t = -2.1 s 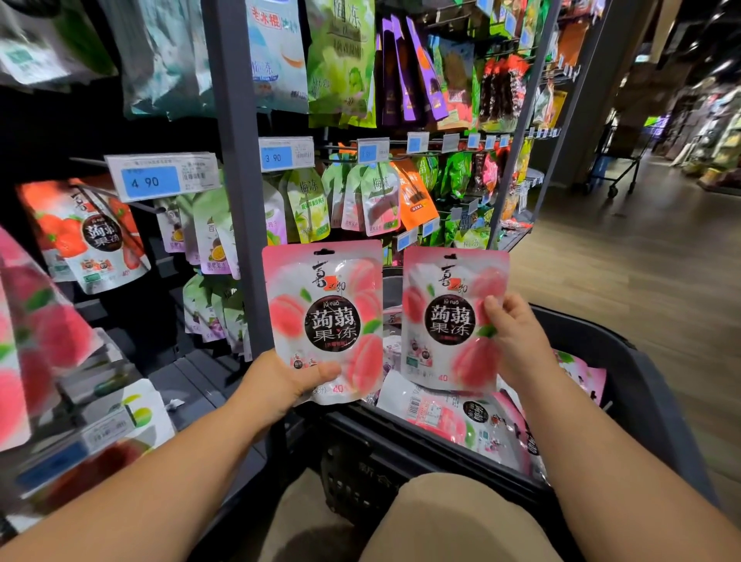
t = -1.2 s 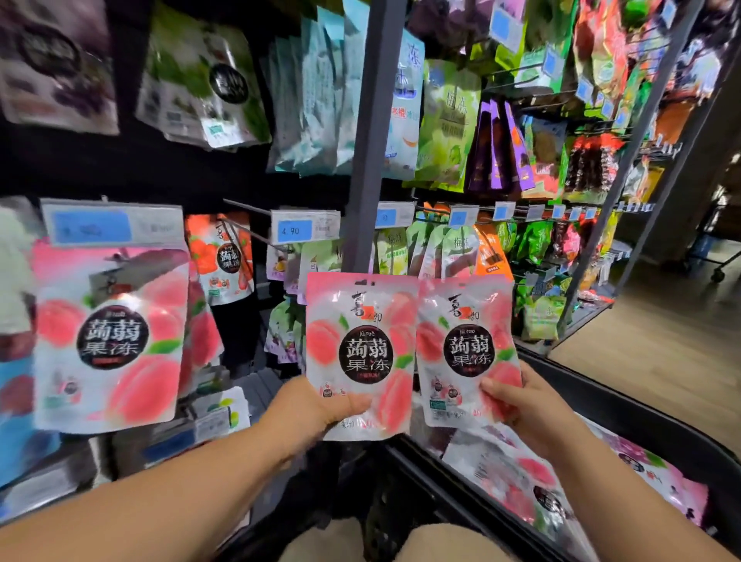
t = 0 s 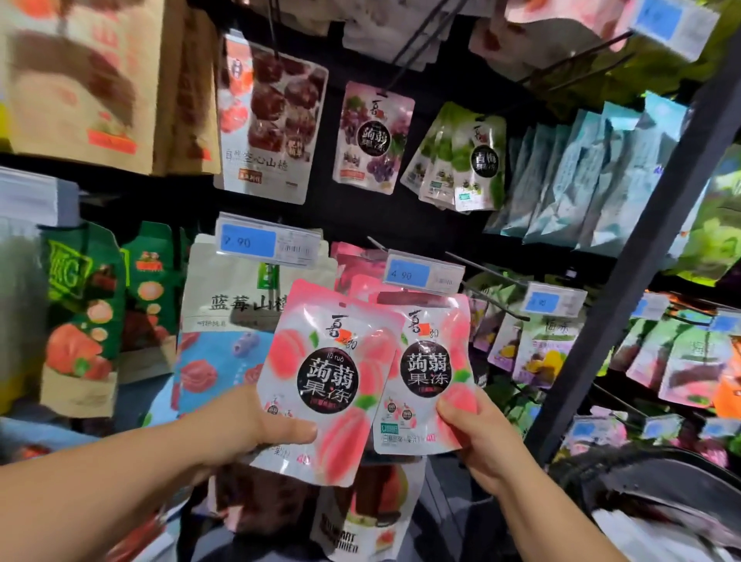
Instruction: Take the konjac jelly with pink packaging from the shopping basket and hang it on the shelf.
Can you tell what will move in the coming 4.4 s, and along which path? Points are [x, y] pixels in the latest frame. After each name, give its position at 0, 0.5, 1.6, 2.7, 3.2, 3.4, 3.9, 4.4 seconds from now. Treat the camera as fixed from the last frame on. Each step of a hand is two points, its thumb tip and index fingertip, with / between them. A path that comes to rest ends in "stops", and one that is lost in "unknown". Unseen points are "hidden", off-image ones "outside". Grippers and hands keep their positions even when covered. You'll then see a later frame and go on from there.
pink peach konjac jelly pouch: [324, 384] [331, 374] [399, 376] [393, 367] [396, 370] [393, 372] [390, 364] [383, 356]
left hand: [330, 437]/[312, 422] [325, 422]/[321, 395] [406, 414]/[379, 420] [395, 373]/[335, 306] [405, 375]/[343, 317] [404, 381]/[350, 322] [389, 372]/[360, 303] [395, 383]/[368, 307]
right hand: [429, 409]/[424, 386] [413, 397]/[411, 381] [419, 367]/[414, 390] [413, 365]/[449, 342] [415, 355]/[413, 358] [419, 349]/[402, 361] [402, 395]/[446, 338] [408, 370]/[441, 333]

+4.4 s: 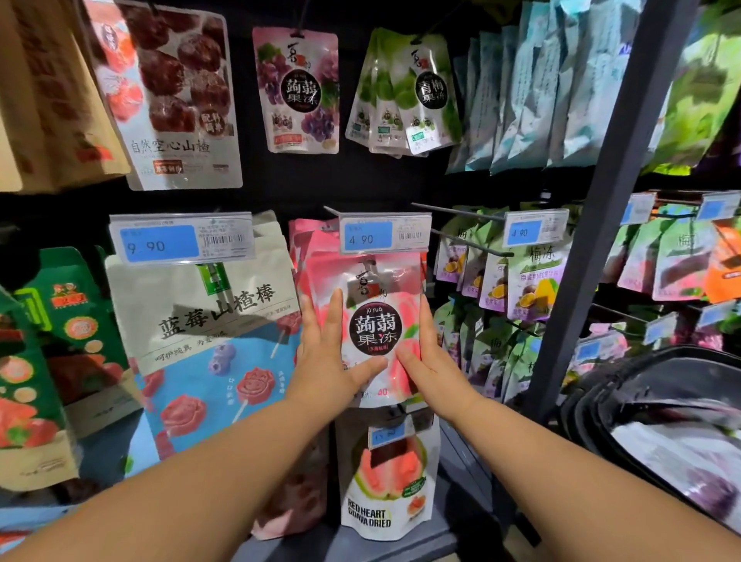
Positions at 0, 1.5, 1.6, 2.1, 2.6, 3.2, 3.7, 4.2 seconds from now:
pink peach konjac jelly pouch: [370, 329] [367, 310] [368, 310] [362, 328] stops
pink peach konjac jelly pouch: hidden hidden hidden hidden hidden [709, 404] [695, 413] outside
left hand: [386, 358]/[336, 284] [375, 333]/[332, 289] [379, 332]/[336, 293] [555, 384]/[542, 362] [681, 424]/[667, 412] [687, 436]/[674, 438] [688, 436]/[674, 439] [699, 440]/[680, 440]
right hand: [396, 340]/[423, 293] [397, 330]/[415, 297] [412, 333]/[428, 301] [557, 353]/[546, 348] [692, 411]/[686, 426] [738, 392]/outside [721, 406]/[718, 409] outside

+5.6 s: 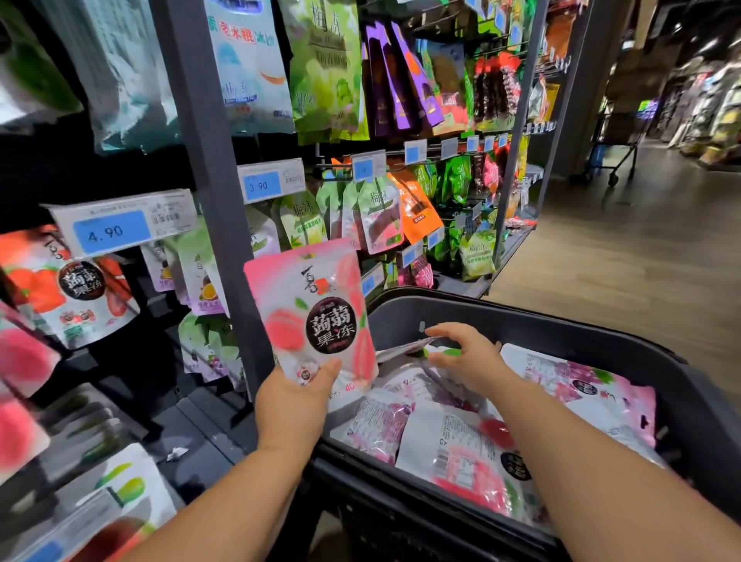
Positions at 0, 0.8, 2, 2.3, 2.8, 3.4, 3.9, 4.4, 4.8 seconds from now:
pink peach konjac jelly pouch: [318, 324] [332, 329] [275, 331] [162, 357] outside outside outside outside outside
pink peach konjac jelly pouch: [405, 348] [435, 313] [425, 321] [317, 304] [20, 407] outside outside outside hidden
left hand: [337, 354]/[324, 367] [338, 361]/[321, 359] [299, 365]/[288, 363] [191, 393]/[176, 383] outside outside outside outside outside
right hand: [426, 356]/[423, 334] [458, 274]/[466, 288] [428, 372]/[438, 364] [339, 348]/[352, 352] [70, 465]/[74, 416] outside outside outside/[11, 403] outside

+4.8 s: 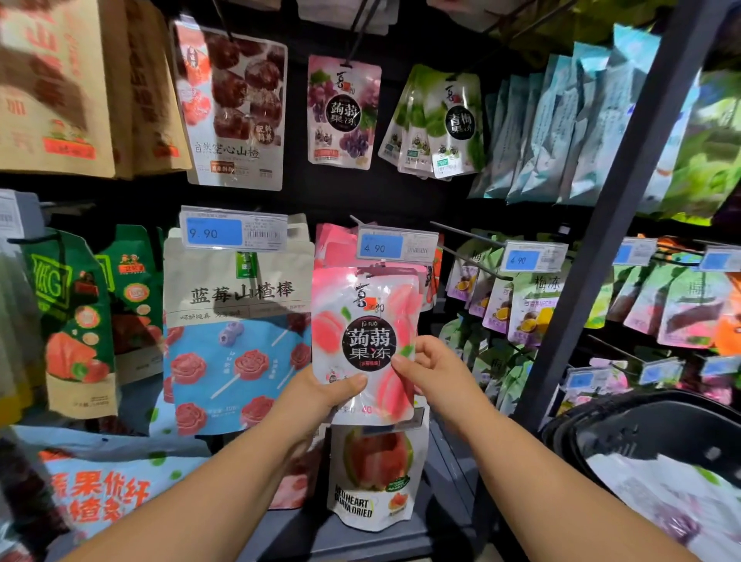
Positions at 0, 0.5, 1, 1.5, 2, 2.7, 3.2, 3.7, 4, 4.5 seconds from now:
pink peach konjac jelly pouch: [366, 344] [376, 331] [376, 329] [377, 330] [375, 328] hidden hidden hidden hidden hidden
left hand: [379, 375]/[364, 368] [373, 363]/[369, 359] [375, 362]/[368, 358] [376, 370]/[355, 390] [488, 413]/[467, 446] outside/[701, 532] [738, 554]/[696, 537] [737, 550]/[694, 532] outside/[695, 532] outside/[701, 533]
right hand: [391, 358]/[396, 359] [400, 339]/[410, 348] [401, 337]/[408, 345] [405, 346]/[417, 355] [520, 363]/[527, 379] outside outside outside outside outside

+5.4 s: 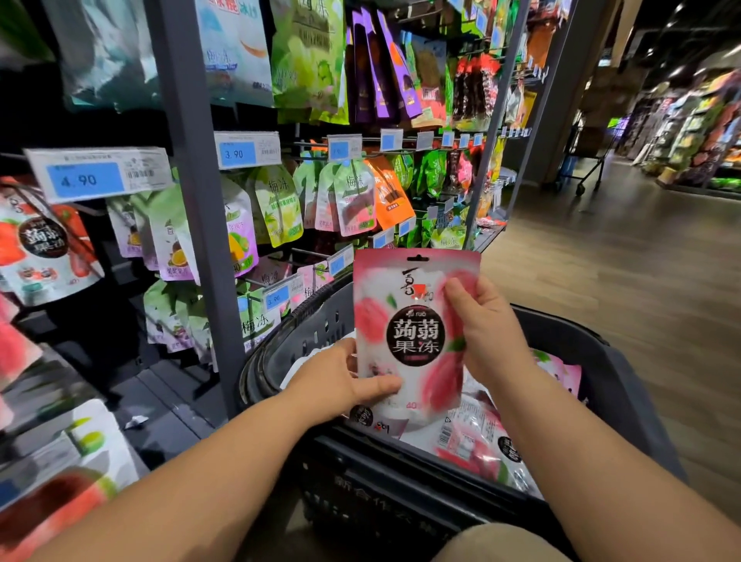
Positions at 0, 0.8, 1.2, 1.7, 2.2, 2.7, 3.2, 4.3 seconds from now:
pink peach konjac jelly pouch: [415, 334] [375, 335] [377, 337] [376, 336] [374, 334] [373, 333] [345, 315] [215, 306]
pink peach konjac jelly pouch: hidden [550, 436] [546, 437] [518, 387] [449, 383] [443, 377] [459, 360] [299, 305]
left hand: [401, 382]/[378, 362] [386, 373]/[378, 354] [393, 378]/[378, 355] [389, 373]/[376, 357] [387, 372]/[372, 357] [383, 369]/[370, 354] [375, 341]/[355, 341] [317, 356]/[320, 337]
right hand: [444, 283]/[435, 282] [511, 394]/[554, 383] [498, 400]/[557, 395] [511, 331]/[529, 360] [473, 382]/[490, 346] [475, 368]/[465, 354] [488, 338]/[500, 347] [365, 278]/[380, 302]

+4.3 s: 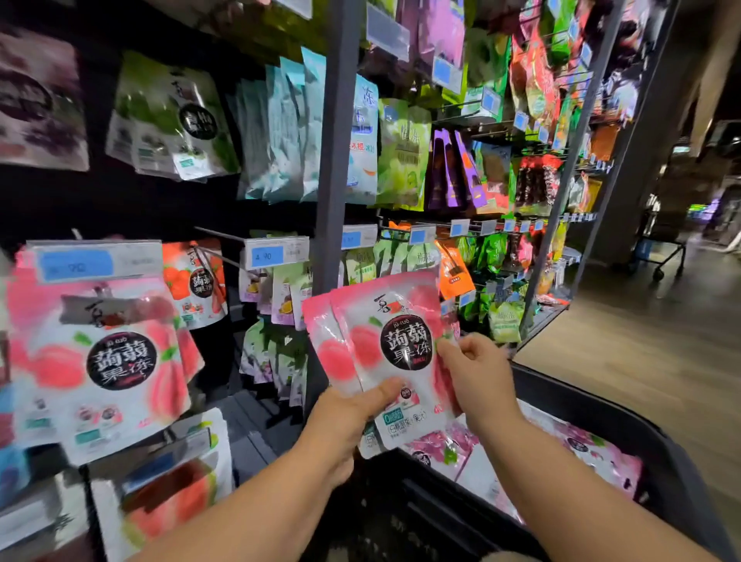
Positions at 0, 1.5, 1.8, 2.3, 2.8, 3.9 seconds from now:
pink peach konjac jelly pouch: [336, 348] [84, 416] [58, 420] outside outside outside
pink peach konjac jelly pouch: [402, 353] [177, 386] [162, 395] [114, 379] [111, 366] [124, 360]
left hand: [405, 393]/[401, 381] [163, 436]/[165, 420] [145, 439]/[138, 428] outside outside outside/[6, 463]
right hand: [439, 341]/[450, 360] [231, 320]/[229, 349] [160, 413]/[179, 380] [112, 387]/[138, 356] [116, 369]/[133, 345] [87, 395]/[99, 427]

